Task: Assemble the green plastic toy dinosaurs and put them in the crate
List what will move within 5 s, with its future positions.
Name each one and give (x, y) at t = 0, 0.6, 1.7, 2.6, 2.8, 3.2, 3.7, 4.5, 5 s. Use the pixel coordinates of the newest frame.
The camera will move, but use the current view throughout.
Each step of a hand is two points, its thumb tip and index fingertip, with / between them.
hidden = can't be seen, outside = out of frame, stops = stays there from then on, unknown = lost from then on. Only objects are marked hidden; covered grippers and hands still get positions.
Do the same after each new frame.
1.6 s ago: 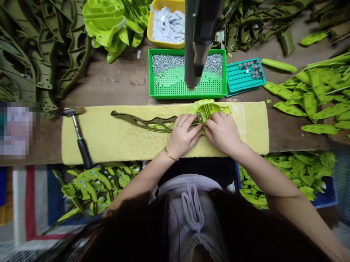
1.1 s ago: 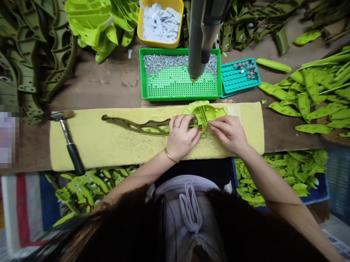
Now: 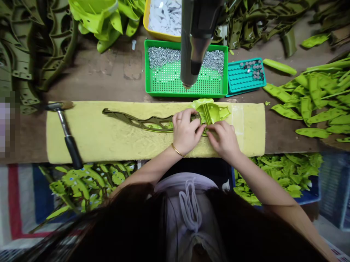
dark olive curved lattice limb: (147, 123) (147, 124) (137, 117) (137, 118) (137, 118) (137, 118) (121, 114) (120, 116) (92, 114)
green hollow dinosaur shell half: (209, 111) (210, 112) (201, 112) hidden hidden hidden hidden hidden hidden
green dinosaur head shell with blue eye: hidden hidden hidden (196, 119) (196, 115) (194, 116) (195, 118) (214, 118) (208, 112)
left hand: (205, 125)/(199, 129) (205, 125)/(199, 129) (186, 131)/(190, 126) (153, 134)/(153, 133) (148, 135)/(141, 133) (146, 135)/(141, 132) (153, 121)/(151, 120) (168, 124)/(175, 112) (158, 125)/(162, 114)
right hand: (208, 133)/(207, 129) (208, 132)/(206, 132) outside (208, 133)/(207, 106) (209, 126)/(206, 103) (207, 127)/(203, 105) (221, 112)/(214, 112) (236, 108)/(225, 100) outside/(329, 1)

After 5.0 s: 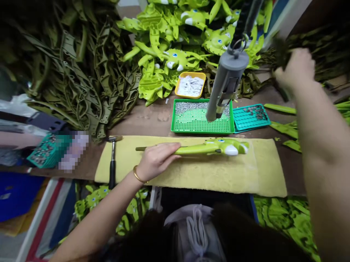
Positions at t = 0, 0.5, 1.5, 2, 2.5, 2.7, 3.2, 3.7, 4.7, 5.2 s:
dark olive curved lattice limb: (142, 148) (137, 175) (180, 163) (180, 159) (164, 151) (164, 149) (158, 150) (152, 154) (170, 160) (171, 156)
green dinosaur head shell with blue eye: (219, 147) (223, 154) (228, 164) (231, 161) (223, 154) (224, 153) (223, 150) (215, 152) (227, 161) (220, 162)
dark olive lattice limb with grip: (282, 57) (295, 79) (330, 142) (334, 143) (298, 129) (292, 127) (283, 124) (280, 117) (332, 145) (295, 125)
small dark olive plastic piece: hidden hidden hidden hidden hidden (264, 85) (287, 80) (250, 157) (250, 165) hidden
left hand: (179, 156)/(183, 148) (179, 174)/(180, 167) (231, 175)/(230, 154) (232, 172)/(234, 147) (228, 161)/(229, 149) (229, 160)/(230, 148) (228, 157)/(228, 144) (231, 152)/(229, 139) (247, 182)/(233, 156) (239, 163)/(242, 141)

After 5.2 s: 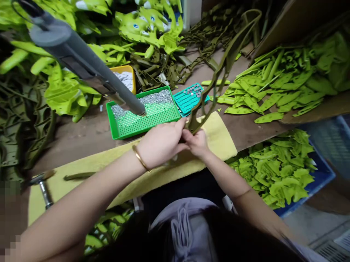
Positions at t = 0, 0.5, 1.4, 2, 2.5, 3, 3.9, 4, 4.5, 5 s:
dark olive curved lattice limb: (83, 175) (94, 168) (102, 173) (107, 164) (114, 158) (109, 164) (90, 171) (88, 172) (96, 164) (97, 165)
green dinosaur head shell with blue eye: (163, 154) (161, 157) (153, 154) (147, 147) (162, 158) (160, 162) (151, 163) (147, 158) (148, 163) (146, 163)
dark olive lattice limb with grip: (211, 95) (202, 102) (202, 106) (204, 107) (204, 118) (201, 119) (196, 120) (194, 120) (208, 113) (204, 117)
green curved cover strip with pegs: hidden (218, 102) (201, 112) (201, 114) (201, 122) (198, 125) hidden hidden hidden hidden
green curved cover strip with holes: hidden hidden hidden hidden hidden hidden (197, 131) (196, 128) (189, 140) (188, 139)
left hand: (184, 146)/(182, 125) (191, 129)/(186, 131) (190, 131)/(189, 113) (189, 136)/(187, 114) (197, 136)/(196, 131) (195, 138)/(194, 132) (191, 133)/(188, 136) (193, 140)/(188, 138) (192, 144)/(188, 145) (188, 148)/(186, 145)
right hand: (186, 132)/(185, 138) (221, 101)/(219, 99) (208, 106)/(195, 104) (191, 125)/(192, 122) (277, 113)/(271, 107) (262, 92)/(269, 90) (197, 129)/(202, 116) (195, 130)/(205, 114) (191, 145)/(185, 133) (192, 147)/(187, 133)

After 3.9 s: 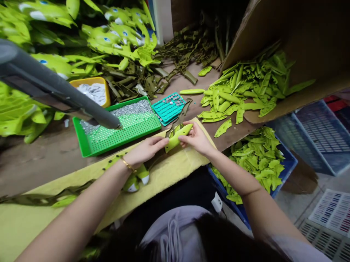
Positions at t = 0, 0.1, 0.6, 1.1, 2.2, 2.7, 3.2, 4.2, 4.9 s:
dark olive curved lattice limb: (49, 199) (47, 201) (59, 190) (59, 190) (65, 188) (71, 180) (51, 185) outside outside
green dinosaur head shell with blue eye: (130, 177) (126, 172) (128, 177) (125, 178) (121, 179) (116, 168) (111, 163) (95, 175) (97, 175)
dark olive lattice limb with grip: (176, 127) (175, 127) (187, 120) (184, 123) (182, 126) (184, 124) (177, 120) (159, 141) (153, 140)
green curved cover strip with holes: (179, 137) (177, 134) (171, 147) (171, 146) (173, 143) (166, 153) (172, 135) (162, 147) (155, 145)
grey hanging electric screwdriver: (52, 89) (52, 89) (52, 89) (52, 89) (52, 89) (52, 89) (52, 89) (109, 72) (142, 90)
left hand: (172, 140)/(171, 143) (175, 147)/(171, 145) (174, 151)/(171, 152) (170, 155)/(169, 153) (169, 160)/(164, 154) (186, 140)/(177, 139) (169, 147)/(165, 144) (150, 163)/(153, 151) (146, 161)/(148, 150)
right hand: (178, 136)/(182, 123) (176, 137)/(185, 120) (174, 151)/(168, 140) (176, 154)/(169, 140) (176, 141)/(182, 146) (183, 132)/(186, 140) (157, 152)/(160, 155) (75, 118)/(93, 104) (114, 101)/(123, 95)

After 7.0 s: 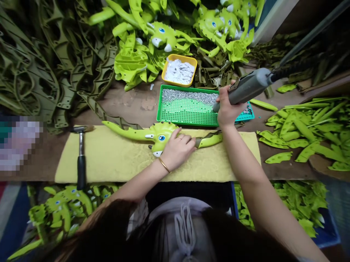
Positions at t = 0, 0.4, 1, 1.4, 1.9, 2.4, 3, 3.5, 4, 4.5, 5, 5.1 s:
dark olive curved lattice limb: (109, 119) (111, 121) (109, 120) (110, 118) (109, 118) (111, 120) (110, 118) (112, 118) (109, 117) (106, 118) (115, 114) (116, 113)
dark olive lattice limb with grip: (211, 135) (209, 136) (197, 144) (206, 137) (207, 137) (197, 143) (207, 136) (203, 137) (186, 144) (184, 146) (190, 149) (197, 148)
green curved cover strip with holes: (211, 140) (212, 140) (203, 144) (208, 142) (208, 143) (207, 145) (210, 141) (207, 141) (205, 145) (204, 148) (202, 152) (208, 150)
grey hanging electric screwdriver: (245, 90) (286, 113) (243, 144) (244, 91) (240, 91) (255, 127) (264, 87) (240, 88) (239, 124) (219, 127) (232, 117) (239, 103)
left hand: (195, 147)/(195, 142) (195, 147)/(191, 142) (194, 147)/(191, 143) (194, 146)/(192, 143) (195, 147)/(191, 143) (195, 147)/(192, 143) (191, 150)/(193, 143) (165, 159)/(163, 153) (174, 147)/(172, 146) (175, 149)/(171, 145) (173, 156)/(163, 145) (168, 158)/(156, 144)
right hand: (221, 91)/(224, 87) (241, 117)/(254, 104) (213, 136)/(224, 121) (219, 91)/(225, 85) (216, 92)/(224, 87) (224, 126)/(237, 114) (223, 95)/(236, 87) (213, 89)/(219, 85) (202, 133)/(210, 113) (177, 145)/(184, 125) (188, 133)/(194, 116) (203, 115)/(208, 101)

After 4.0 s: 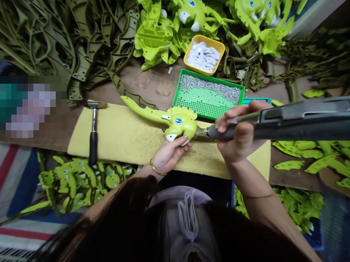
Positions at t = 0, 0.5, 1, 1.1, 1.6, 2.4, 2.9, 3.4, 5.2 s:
dark olive curved lattice limb: (129, 93) (125, 93) (134, 91) (135, 91) (132, 99) (136, 102) (135, 98) (137, 101) (133, 101)
green dinosaur head shell with blue eye: (179, 121) (178, 122) (181, 125) (181, 125) (181, 127) (187, 129) stops
dark olive lattice limb with grip: (201, 135) (199, 137) (204, 141) (211, 141) (214, 136) (214, 138) (208, 138) (210, 136) hidden
green curved cover strip with holes: (221, 139) (219, 142) (216, 146) (223, 145) (223, 138) (223, 140) (240, 135) (241, 131) hidden
grey hanging electric screwdriver: (287, 122) (252, 124) (273, 115) (286, 99) (273, 70) (280, 91) (246, 104) (235, 61) (229, 120)
left hand: (188, 136)/(186, 134) (190, 138)/(186, 134) (187, 145)/(176, 133) (182, 146)/(169, 130) (180, 144)/(172, 134) (186, 147)/(179, 137) (185, 143)/(175, 135) (187, 145)/(177, 136) (186, 151)/(179, 138)
right hand: (244, 126)/(257, 104) (204, 134)/(216, 114) (222, 124)/(232, 106) (245, 106)/(252, 91) (239, 71)/(244, 69) (243, 97)/(248, 81) (202, 116)/(214, 101) (203, 64)/(207, 60) (185, 129)/(199, 98)

